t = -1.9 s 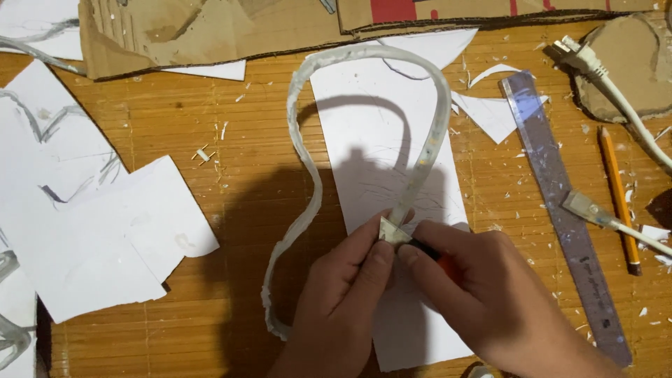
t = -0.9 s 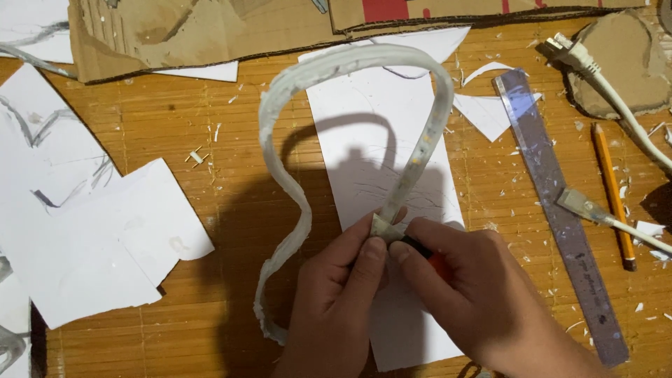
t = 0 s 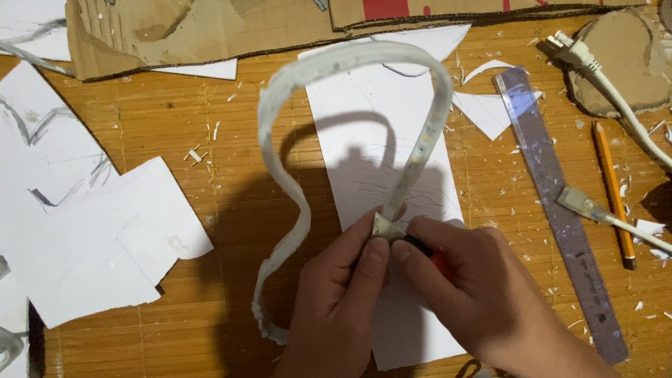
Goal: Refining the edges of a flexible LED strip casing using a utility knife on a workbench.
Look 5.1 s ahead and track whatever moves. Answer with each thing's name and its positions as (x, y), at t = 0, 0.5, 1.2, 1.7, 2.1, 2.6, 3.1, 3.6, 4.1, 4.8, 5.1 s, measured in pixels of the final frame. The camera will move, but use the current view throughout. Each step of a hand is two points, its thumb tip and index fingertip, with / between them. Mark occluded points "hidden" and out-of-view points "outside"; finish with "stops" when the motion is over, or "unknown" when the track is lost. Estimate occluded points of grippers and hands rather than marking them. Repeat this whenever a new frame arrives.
translucent white flexible LED strip: (292, 190) (290, 191) (300, 184) (302, 178) (301, 181) (278, 195) (287, 189) (286, 191) (278, 191) (315, 187) (313, 188)
orange utility knife: (439, 261) (438, 260) (440, 258) (429, 269) (437, 268) (432, 281) (435, 267) (433, 268) (448, 260) (445, 264) (445, 268)
left hand: (383, 242)/(395, 206) (383, 241)/(400, 209) (384, 239)/(405, 219) (375, 229)/(367, 276) (371, 231)/(358, 281) (380, 233)/(391, 266) (362, 246)/(400, 210) (376, 245)/(403, 210) (387, 255)/(386, 179) (394, 250)/(421, 214) (390, 252)/(413, 213)
right hand: (399, 252)/(439, 285) (401, 253)/(440, 284) (399, 248)/(440, 284) (411, 230)/(442, 277) (420, 218)/(431, 279) (407, 235)/(425, 292) (393, 257)/(424, 291) (393, 258)/(423, 285) (410, 252)/(440, 276) (404, 259)/(441, 282) (401, 261)/(432, 283)

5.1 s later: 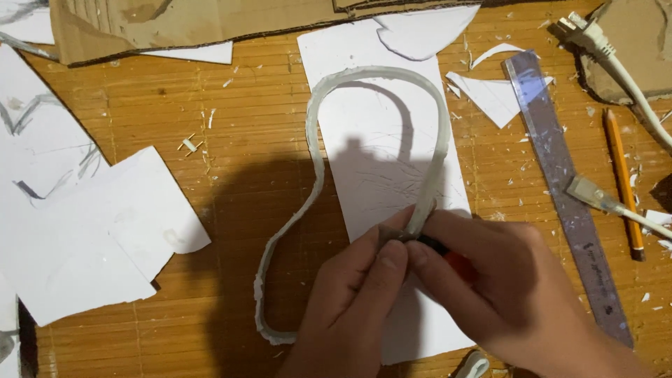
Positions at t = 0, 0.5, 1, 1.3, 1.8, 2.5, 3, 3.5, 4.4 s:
orange utility knife: (456, 261) (473, 261) (477, 263) (477, 264) (473, 263) (464, 262) (465, 260) (467, 259) (474, 258)
left hand: (401, 246)/(423, 205) (414, 265)/(424, 212) (424, 267)/(446, 214) (425, 267)/(450, 217) (418, 261)/(430, 205) (409, 267)/(425, 203) (414, 253)/(436, 217) (413, 253)/(442, 257) (418, 255)/(440, 261)
right hand: (410, 255)/(442, 278) (418, 260)/(421, 272) (425, 265)/(403, 267) (427, 265)/(434, 282) (420, 260)/(452, 287) (411, 262)/(435, 275) (411, 261)/(447, 281) (413, 260)/(439, 278) (419, 257)/(454, 298)

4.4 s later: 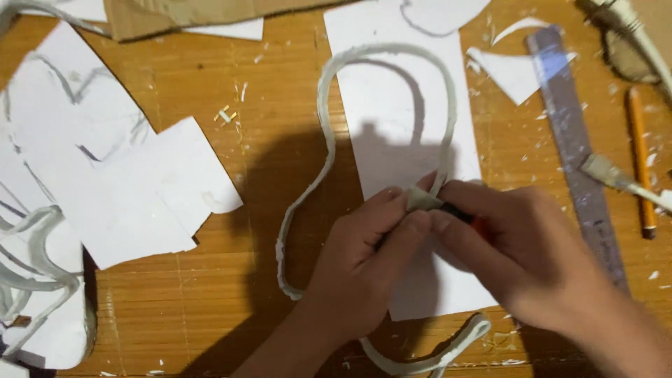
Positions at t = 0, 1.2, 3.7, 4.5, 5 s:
translucent white flexible LED strip: (331, 153) (330, 145) (342, 163) (342, 159) (337, 161)
orange utility knife: (477, 224) (471, 263) (475, 259) (479, 258) (475, 262)
left hand: (424, 215)/(445, 223) (430, 235)/(449, 241) (199, 326)/(208, 314) (300, 228)/(306, 228) (326, 171)/(327, 186)
right hand: (427, 221)/(456, 258) (421, 200)/(445, 246) (430, 210)/(452, 243) (430, 212)/(442, 232) (425, 232)/(443, 263)

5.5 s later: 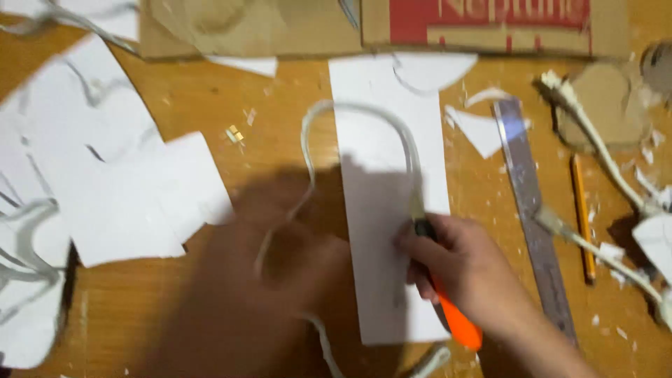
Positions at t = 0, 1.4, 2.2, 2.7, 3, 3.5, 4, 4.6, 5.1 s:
translucent white flexible LED strip: (312, 184) (312, 187) (295, 184) (288, 194) (295, 190) (282, 190) (280, 200) (276, 206) (257, 216)
orange utility knife: (439, 286) (490, 288) (467, 270) (470, 275) (461, 274) (458, 272) (451, 270) (459, 268) (463, 265)
left hand: (340, 265)/(359, 251) (404, 249)/(406, 256) (405, 241)/(411, 242) (432, 280)/(432, 275) (419, 273)/(421, 263) (408, 268)/(418, 258) (406, 285)/(419, 263) (409, 234)/(416, 249) (408, 216)/(411, 227)
right hand: (401, 239)/(419, 278) (466, 213)/(449, 255) (459, 206)/(431, 240) (423, 238)/(442, 268) (415, 234)/(436, 265) (410, 228)/(415, 239) (410, 233)/(418, 236) (411, 247)/(420, 251) (405, 239)/(427, 267)

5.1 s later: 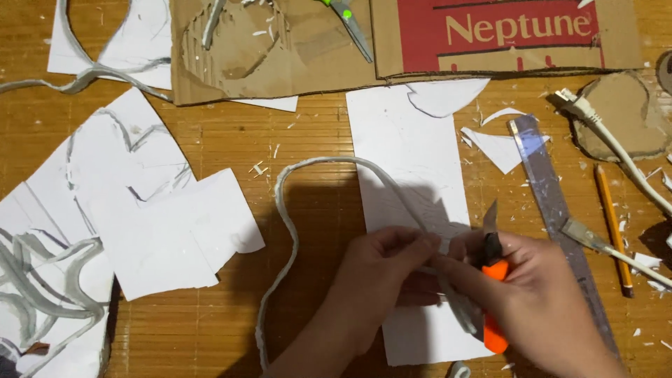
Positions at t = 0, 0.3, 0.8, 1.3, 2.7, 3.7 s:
translucent white flexible LED strip: (295, 244) (299, 226) (309, 216) (295, 232) (324, 207) (332, 198)
orange utility knife: (495, 283) (509, 287) (496, 292) (492, 288) (454, 268) (466, 268)
left hand: (438, 238)/(440, 248) (422, 220)/(426, 235) (417, 231)/(434, 236) (421, 243)/(428, 253) (414, 254)/(435, 236) (427, 248)/(438, 210)
right hand: (435, 259)/(459, 286) (453, 256)/(476, 274) (459, 250)/(450, 251) (439, 259)/(443, 266) (429, 264)/(434, 276) (434, 267)/(431, 250)

